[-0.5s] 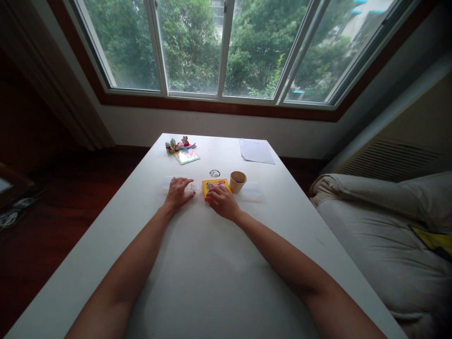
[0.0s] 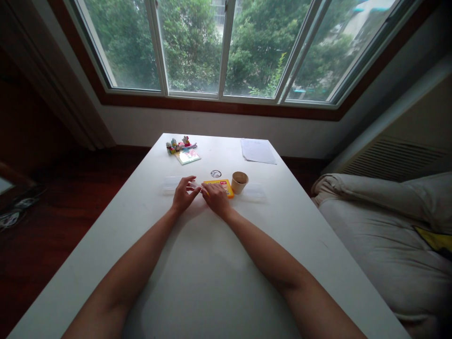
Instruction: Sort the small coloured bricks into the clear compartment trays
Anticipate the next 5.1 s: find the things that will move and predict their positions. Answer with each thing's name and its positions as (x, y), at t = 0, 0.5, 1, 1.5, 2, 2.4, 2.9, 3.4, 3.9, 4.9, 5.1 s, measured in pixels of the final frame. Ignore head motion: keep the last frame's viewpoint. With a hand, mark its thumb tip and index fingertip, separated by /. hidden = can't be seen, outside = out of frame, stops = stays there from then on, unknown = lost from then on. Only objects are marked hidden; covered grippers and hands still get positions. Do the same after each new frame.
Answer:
small clear plastic box with label: (196, 189) (200, 188) (205, 192) (197, 187) stops
clear hinged plastic box: (171, 186) (171, 186) (171, 186) (171, 186) (176, 184) (174, 188) (177, 191) (182, 190) (182, 188) (172, 187) (172, 186)
left hand: (200, 188)/(197, 179) (200, 189)/(197, 179) (196, 194)/(202, 185) (194, 189)/(194, 183) (171, 187)/(172, 176) (167, 191)/(166, 179) (181, 195)/(179, 184) (181, 197)/(179, 182) (172, 187)/(177, 187) (173, 190)/(174, 183) (189, 200)/(195, 195)
right hand: (203, 192)/(201, 187) (209, 188)/(206, 183) (217, 184)/(213, 182) (211, 190)/(209, 190) (208, 194)/(207, 194) (195, 198)/(192, 198) (186, 196)/(183, 191) (193, 192)/(189, 185) (202, 182)/(199, 181) (214, 205)/(209, 192) (214, 204)/(210, 191)

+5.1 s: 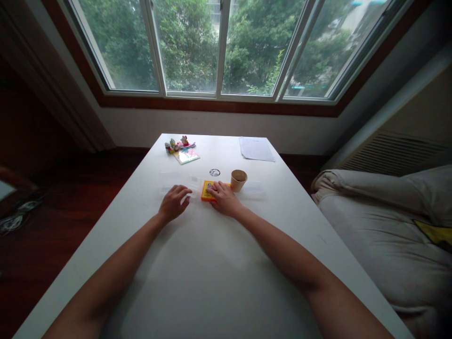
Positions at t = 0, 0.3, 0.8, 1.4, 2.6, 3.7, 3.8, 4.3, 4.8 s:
clear hinged plastic box: (254, 190) (254, 190) (254, 190) (254, 190) (254, 190) (254, 191) (254, 189) (256, 191) (264, 184)
left hand: (188, 198)/(193, 193) (200, 206)/(203, 196) (207, 201)/(204, 192) (205, 205)/(206, 201) (204, 202)/(206, 193) (213, 206)/(217, 196) (221, 215)/(226, 207) outside (262, 247)/(260, 248)
right hand: (213, 202)/(208, 189) (212, 201)/(209, 190) (211, 197)/(209, 191) (215, 173)/(213, 174) (226, 199)/(222, 198) (253, 193)/(253, 183) (252, 193)/(253, 183) (253, 193)/(254, 184) (263, 186)/(268, 179)

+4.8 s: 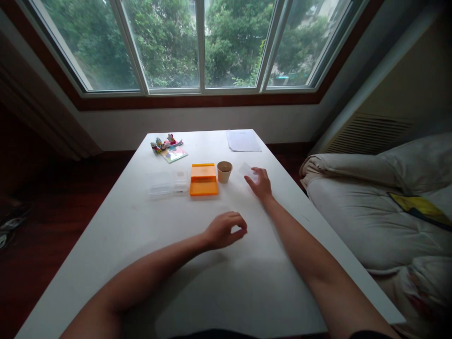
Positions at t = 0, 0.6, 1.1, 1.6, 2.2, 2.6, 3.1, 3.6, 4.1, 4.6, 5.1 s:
clear hinged plastic box: (248, 173) (209, 190) (205, 190) (203, 191) (211, 191) (212, 190) (236, 176) (239, 177) (232, 173) stops
left hand: (245, 232)/(245, 233) (209, 198)/(204, 182) (206, 195)/(201, 182) (208, 197)/(201, 186) (209, 208)/(208, 188) (210, 204)/(207, 184) (202, 195)/(206, 185) (193, 194)/(193, 186) (192, 194)/(191, 193) stops
right hand: (247, 176)/(251, 168) (210, 200)/(209, 186) (209, 197)/(207, 188) (213, 192)/(208, 190) (225, 177)/(222, 180) (227, 177)/(222, 179) (252, 166)/(248, 168) (252, 169)/(254, 166) (241, 173)/(240, 171) (231, 183)/(231, 185) (234, 180)/(234, 182)

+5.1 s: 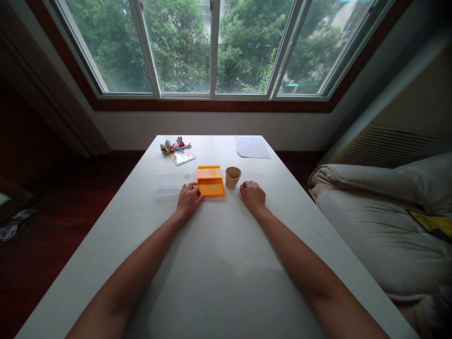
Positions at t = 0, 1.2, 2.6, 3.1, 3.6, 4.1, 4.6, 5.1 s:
brown paper cup: (232, 177) (230, 176) (230, 175) (227, 181) (211, 199) (216, 203) (216, 205) (216, 207)
pile of small coloured bricks: hidden hidden hidden (228, 181) (207, 202) (205, 206) (203, 210) (203, 212)
left hand: (202, 196)/(200, 196) (178, 187)/(177, 184) (192, 190)/(193, 183) (200, 197)/(203, 192) (197, 191)/(200, 189) (203, 190)/(208, 197) (204, 190)/(213, 194) (202, 189)/(215, 194)
right hand: (243, 186)/(244, 189) (234, 185)/(239, 173) (227, 180)/(240, 168) (224, 187)/(230, 176) (214, 209)/(209, 192) (217, 212)/(209, 195) (217, 214)/(211, 202) (218, 216)/(211, 202)

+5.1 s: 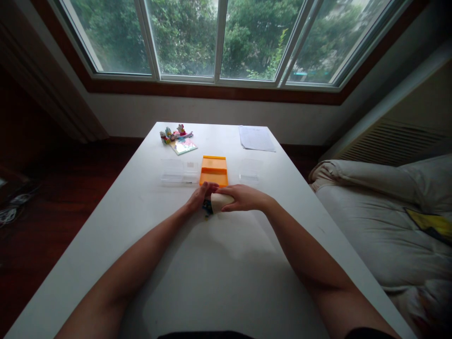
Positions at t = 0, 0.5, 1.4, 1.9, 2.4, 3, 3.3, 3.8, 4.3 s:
brown paper cup: (221, 202) (222, 202) (216, 203) (215, 204) (217, 199) (223, 199) (223, 192) (222, 186) (226, 181)
left hand: (207, 182)/(219, 187) (207, 182)/(220, 188) (206, 181)/(219, 187) (206, 181)/(220, 188) (206, 181)/(220, 189) (206, 181)/(220, 189) (208, 183)/(220, 189) (216, 190)/(213, 196) (217, 188)/(219, 193)
right hand: (223, 211)/(215, 196) (224, 210)/(216, 195) (221, 216)/(211, 197) (221, 212)/(210, 198) (224, 209)/(213, 193) (230, 208)/(216, 187) (229, 204)/(218, 184) (228, 195)/(221, 176) (222, 191)/(224, 171)

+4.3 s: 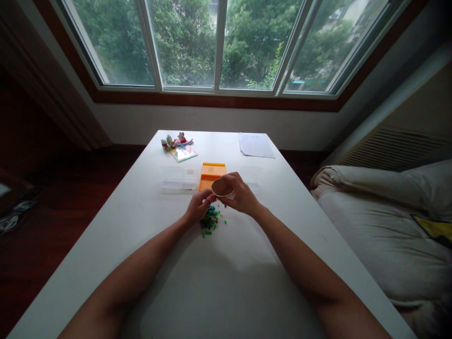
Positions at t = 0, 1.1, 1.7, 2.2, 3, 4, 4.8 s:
brown paper cup: (223, 188) (235, 176) stops
left hand: (215, 196)/(217, 200) (201, 193)/(201, 185) (196, 191)/(192, 181) (193, 188)/(191, 186) (203, 191)/(198, 184) (199, 209)/(204, 199) (201, 209)/(204, 197)
right hand: (219, 198)/(221, 178) (238, 182)/(244, 169) (238, 185)/(240, 188) (237, 186)/(239, 190) (237, 186)/(237, 189) (232, 211)/(227, 198) unknown

